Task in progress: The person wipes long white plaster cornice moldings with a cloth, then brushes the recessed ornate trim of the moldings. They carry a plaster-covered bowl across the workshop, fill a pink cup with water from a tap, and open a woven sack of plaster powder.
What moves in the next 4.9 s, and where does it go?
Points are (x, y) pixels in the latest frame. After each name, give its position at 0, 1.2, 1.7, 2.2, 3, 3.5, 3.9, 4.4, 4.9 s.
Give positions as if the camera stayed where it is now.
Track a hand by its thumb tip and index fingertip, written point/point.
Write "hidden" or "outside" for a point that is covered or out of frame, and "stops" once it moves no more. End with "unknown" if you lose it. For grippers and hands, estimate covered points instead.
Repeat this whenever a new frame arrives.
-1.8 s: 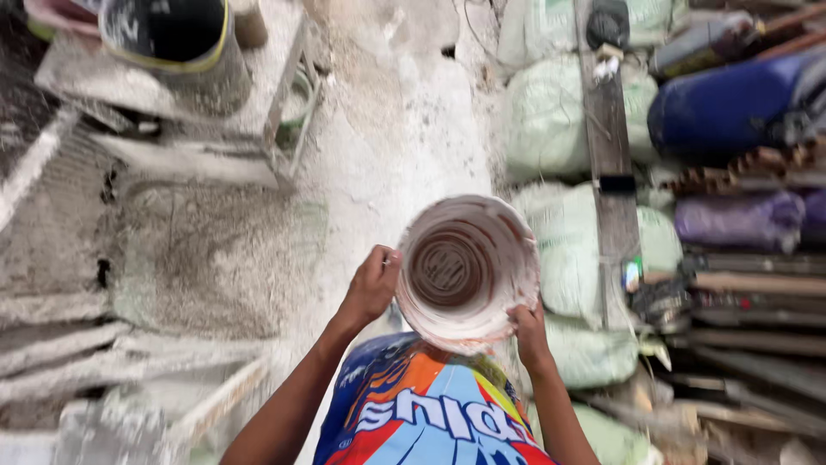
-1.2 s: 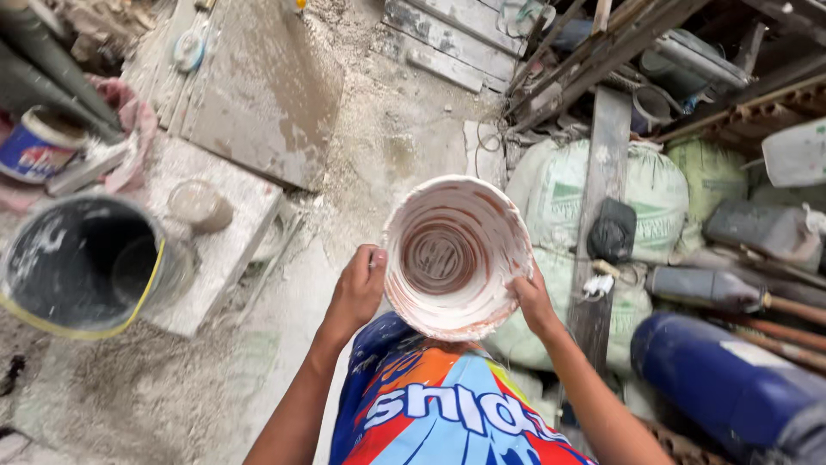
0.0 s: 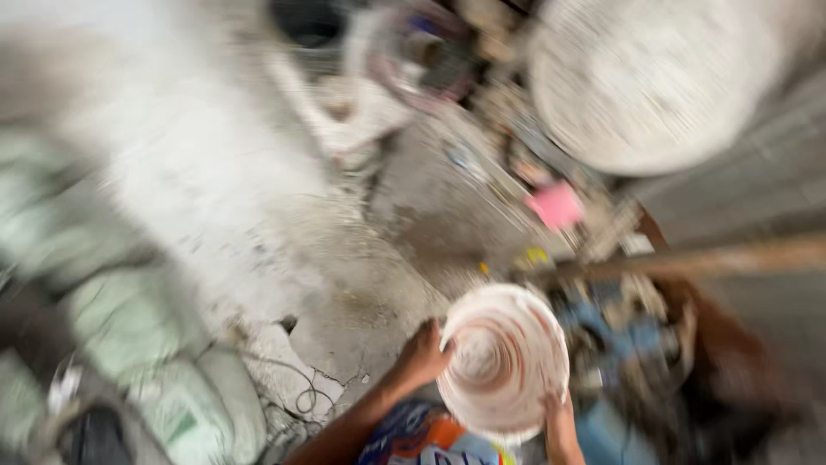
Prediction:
plaster-covered bowl: (503, 363) (404, 295) (418, 296) stops
pink plastic cup: (556, 205) (556, 205) (556, 205) (534, 247) (504, 304) stops
left hand: (452, 341)/(434, 321) (410, 313)/(391, 313) (501, 232)/(497, 226) (473, 230)/(478, 219) (496, 322)/(491, 324) stops
right hand: (545, 388)/(547, 370) (464, 324)/(462, 317) (496, 337)/(497, 338) (534, 334)/(534, 321) (525, 304)/(525, 297) (528, 305)/(527, 299) (533, 305)/(530, 298) stops

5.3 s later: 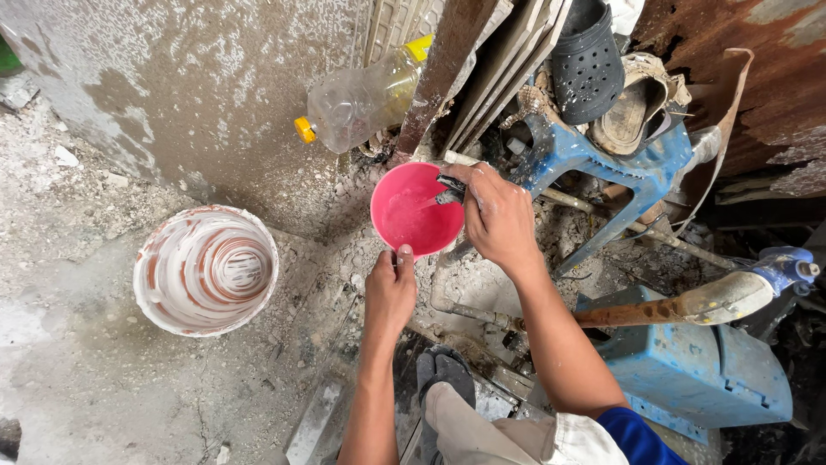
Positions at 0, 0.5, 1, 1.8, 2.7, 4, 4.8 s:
left hand: (406, 247)/(407, 263) (404, 248)/(402, 264) (393, 253)/(392, 271) (395, 256)/(392, 272) (397, 249)/(394, 267) stops

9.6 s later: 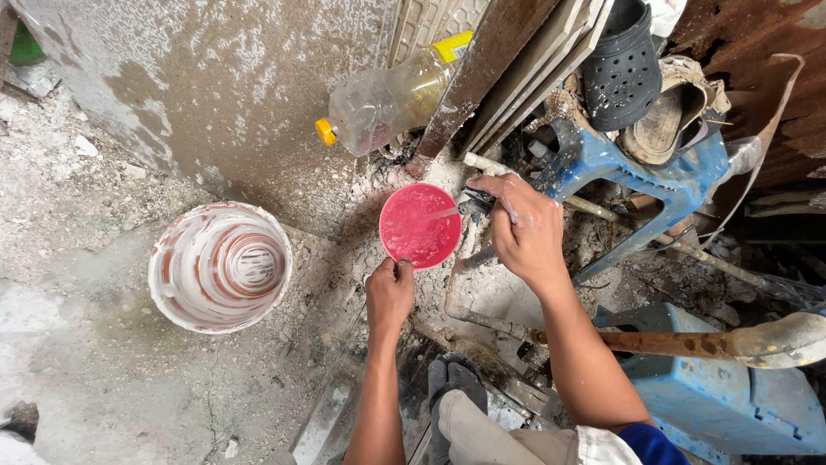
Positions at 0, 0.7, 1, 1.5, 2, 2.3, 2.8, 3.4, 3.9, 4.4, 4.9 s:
pink plastic cup: (421, 226) (415, 230) (414, 231) (412, 235) (405, 244) (388, 243) (231, 275) (123, 383) (70, 408) (79, 356) (259, 246)
metal tap handle: (479, 195) (477, 203) (476, 203) (478, 209) (474, 229) (474, 216) stops
left hand: (406, 260)/(403, 276) (400, 264)/(398, 279) (398, 266)/(396, 282) (396, 272)/(394, 289) (386, 285)/(386, 304) (372, 279)/(375, 296) (244, 321)/(253, 335) (161, 411)/(153, 426) (139, 422)/(119, 439) (166, 382)/(142, 387) (271, 303)/(262, 300)
right hand: (507, 206)/(476, 185) (503, 213)/(472, 191) (504, 215)/(472, 192) (507, 220)/(471, 197) (515, 241)/(480, 245) (520, 235)/(495, 252) (324, 287)/(314, 297) (237, 305)/(233, 310) (237, 324)/(234, 313) (296, 317)/(287, 313) (538, 308)/(533, 285)

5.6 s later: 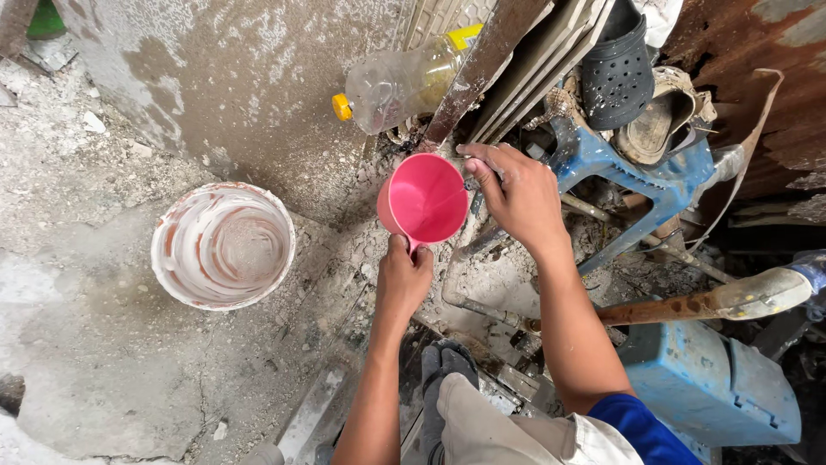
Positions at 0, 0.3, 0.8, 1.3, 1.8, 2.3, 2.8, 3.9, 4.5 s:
left hand: (423, 247)/(412, 249) (423, 243)/(415, 250) (426, 239)/(423, 251) (418, 239)/(416, 250) (415, 240)/(415, 248) (412, 242)/(411, 249) (410, 244)/(412, 250) stops
right hand: (469, 162)/(464, 150) (470, 166)/(467, 154) (472, 167)/(469, 158) (467, 168)/(466, 159) (469, 168)/(472, 158) stops

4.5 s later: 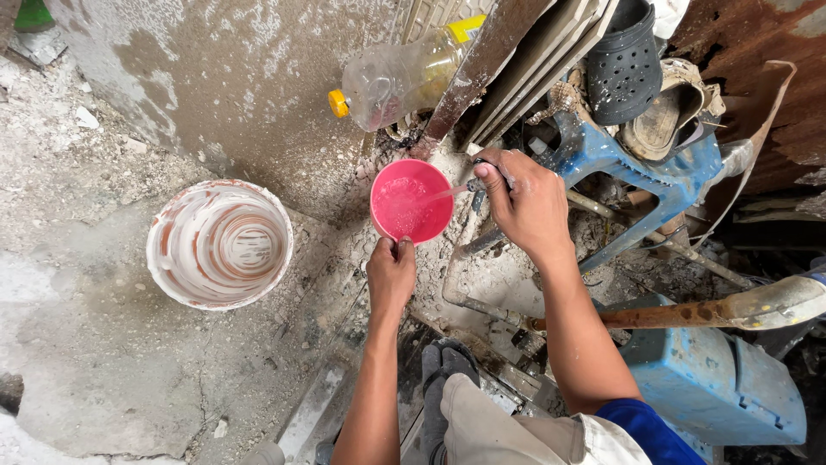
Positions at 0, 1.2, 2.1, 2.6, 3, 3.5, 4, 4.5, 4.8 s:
metal tap handle: (487, 164) (487, 161) (488, 168) (483, 184) (485, 195) (487, 197) (486, 194) (478, 182) (479, 184)
right hand: (478, 165)/(482, 157) (480, 163)/(483, 156) (518, 173)/(487, 158) (515, 180)/(484, 171) (515, 186)/(487, 185) (514, 187)/(487, 187) (517, 190)/(488, 185) (497, 187)/(483, 176) (503, 187)/(485, 177)

